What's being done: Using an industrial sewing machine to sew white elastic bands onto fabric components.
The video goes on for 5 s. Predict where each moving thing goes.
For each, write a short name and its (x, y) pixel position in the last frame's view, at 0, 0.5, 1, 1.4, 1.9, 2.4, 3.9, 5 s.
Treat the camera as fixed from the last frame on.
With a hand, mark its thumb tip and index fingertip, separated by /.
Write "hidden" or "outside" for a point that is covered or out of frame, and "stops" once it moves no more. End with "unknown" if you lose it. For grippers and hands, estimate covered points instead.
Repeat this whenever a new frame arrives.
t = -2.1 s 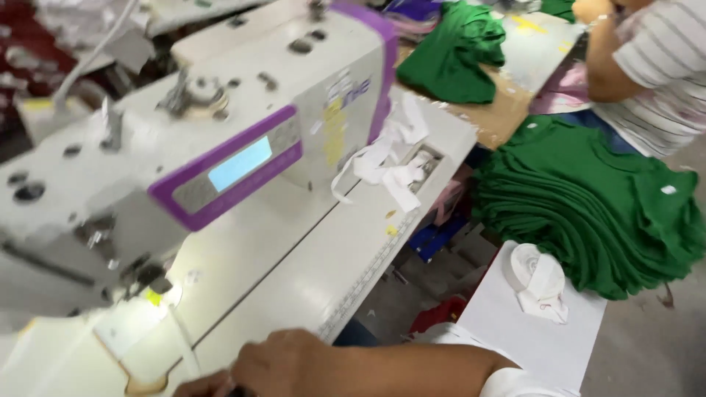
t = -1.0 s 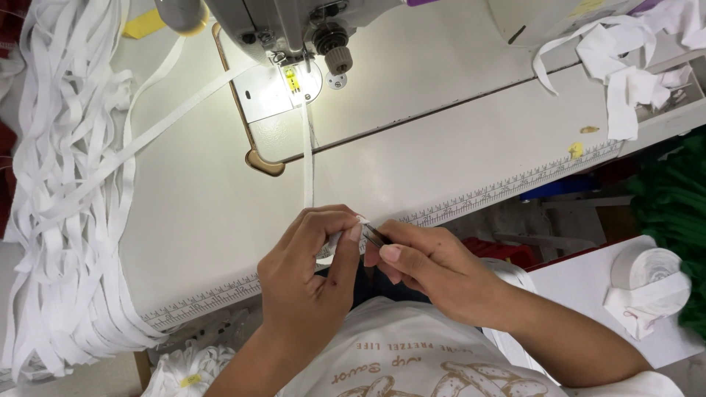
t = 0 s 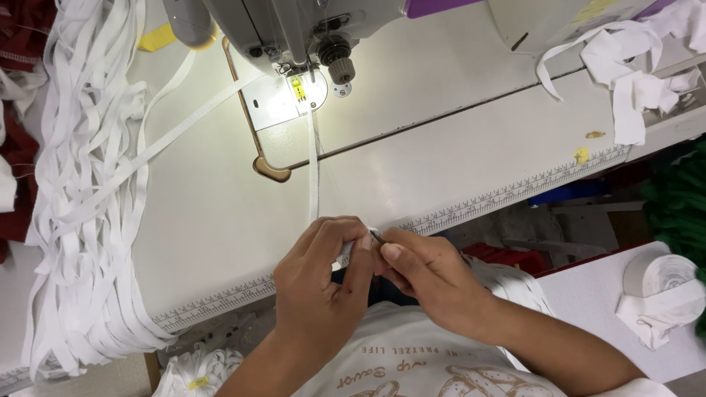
black thread snips: (378, 238) (387, 240) (444, 237) (475, 224) (672, 75) stops
long white elastic band: (313, 171) (315, 169) (317, 175) (316, 177) (314, 174) (312, 198) (330, 201) (339, 204)
left hand: (357, 237)/(365, 246) (363, 237)/(371, 244) (371, 244)/(380, 247) (389, 241)/(391, 248) (389, 214)/(393, 214) (381, 263)/(388, 257) (374, 274)/(381, 280) (375, 299)/(375, 299)
right hand: (388, 244)/(395, 280) (397, 244)/(396, 281) (405, 247)/(392, 247) (435, 222)/(424, 217) (533, 140)/(539, 102) (401, 252)/(408, 260) (418, 282)/(404, 267) (420, 315)/(401, 289)

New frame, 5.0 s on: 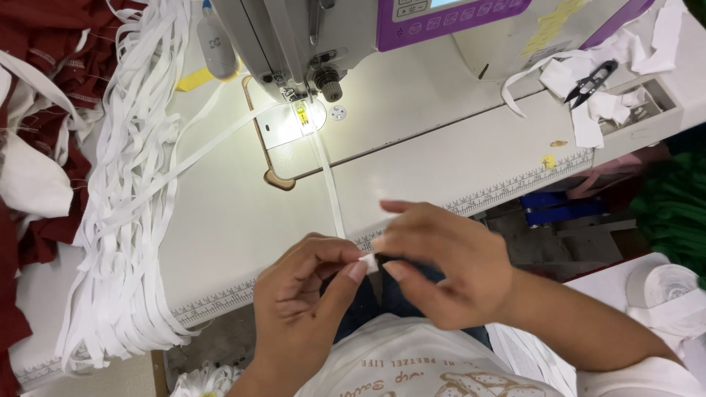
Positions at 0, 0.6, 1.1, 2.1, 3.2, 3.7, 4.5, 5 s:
long white elastic band: (329, 185) (331, 193) (330, 191) (329, 186) (325, 185) (326, 185) (312, 190) (364, 136)
left hand: (360, 264)/(360, 263) (348, 267)/(351, 267) (340, 266)/(345, 266) (345, 259)/(345, 269) (333, 245)/(335, 252) (330, 243)/(332, 252) (331, 245)/(332, 254) (312, 188)/(318, 198)
right hand: (393, 266)/(378, 247) (367, 267)/(367, 273) (378, 244)/(383, 260) (373, 265)/(369, 268) (353, 245)/(348, 250) (348, 260)/(352, 252) (373, 243)/(368, 244) (392, 178)/(391, 176)

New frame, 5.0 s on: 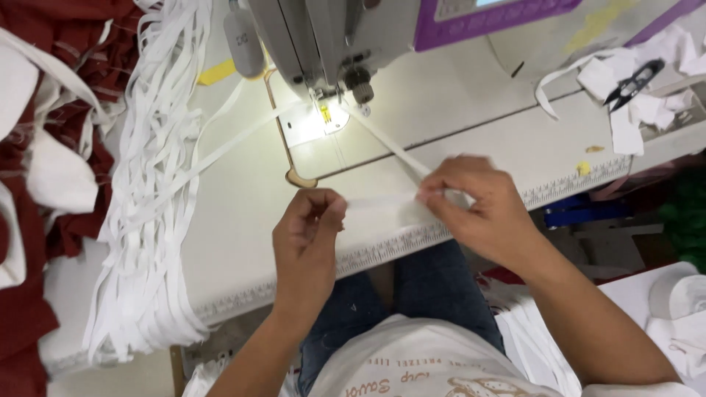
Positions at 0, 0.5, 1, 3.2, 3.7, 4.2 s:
long white elastic band: (392, 146) (354, 157) (364, 156) (420, 110) stops
left hand: (336, 202)/(342, 211) (337, 155)/(342, 160) (328, 157)/(329, 159) (320, 100)/(309, 122) unknown
right hand: (420, 192)/(419, 189) (351, 159)/(348, 161) (354, 159)/(353, 162) (348, 154)/(356, 161) unknown

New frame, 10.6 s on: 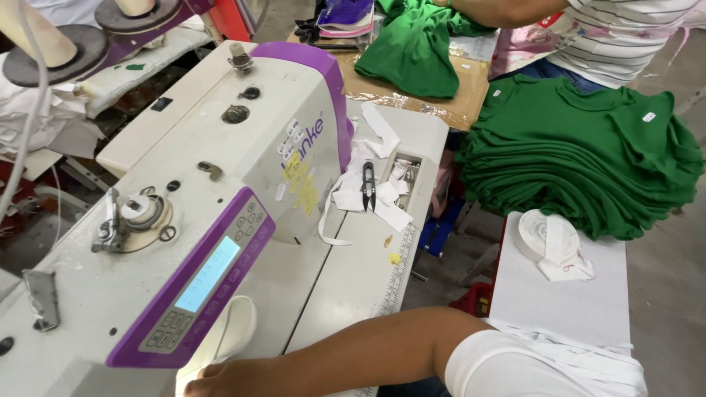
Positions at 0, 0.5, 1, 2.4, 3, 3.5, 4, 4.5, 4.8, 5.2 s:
long white elastic band: (247, 325) (244, 320) outside outside outside outside (228, 337) (239, 340) (242, 342) (223, 367)
right hand: outside outside outside outside outside (214, 378)/(197, 394) outside outside outside outside

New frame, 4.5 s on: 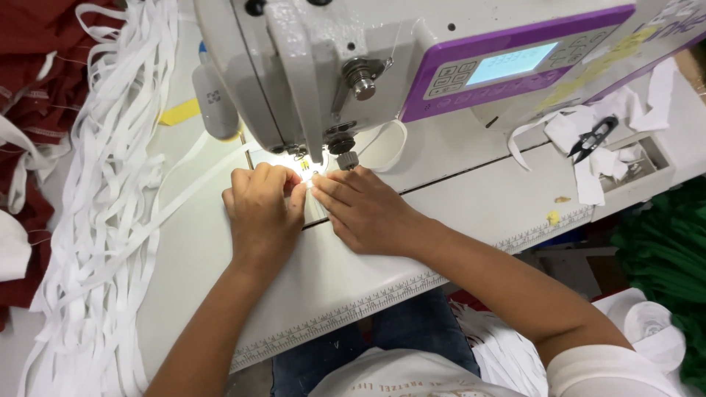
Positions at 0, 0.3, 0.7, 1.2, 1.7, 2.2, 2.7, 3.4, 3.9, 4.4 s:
long white elastic band: (394, 149) (396, 152) (383, 154) (436, 158) (325, 154) (408, 154) (382, 160) (408, 181) (404, 176) (391, 189)
left hand: (301, 186)/(296, 191) (295, 192)/(296, 197) (273, 219)/(276, 208) (237, 153)/(234, 154) (231, 165)/(236, 168) (185, 182)/(192, 184) (245, 158)/(244, 146) (231, 159)/(230, 158) (234, 157)/(234, 154) (221, 153)/(214, 154)
right hand: (329, 214)/(311, 191) (334, 213)/(316, 192) (359, 227)/(356, 227) (361, 163)/(361, 137) (340, 165)/(339, 166) (534, 179)/(515, 173) (417, 171)/(419, 170) (536, 232)/(529, 227) (500, 258)/(496, 246) (503, 246)/(497, 248)

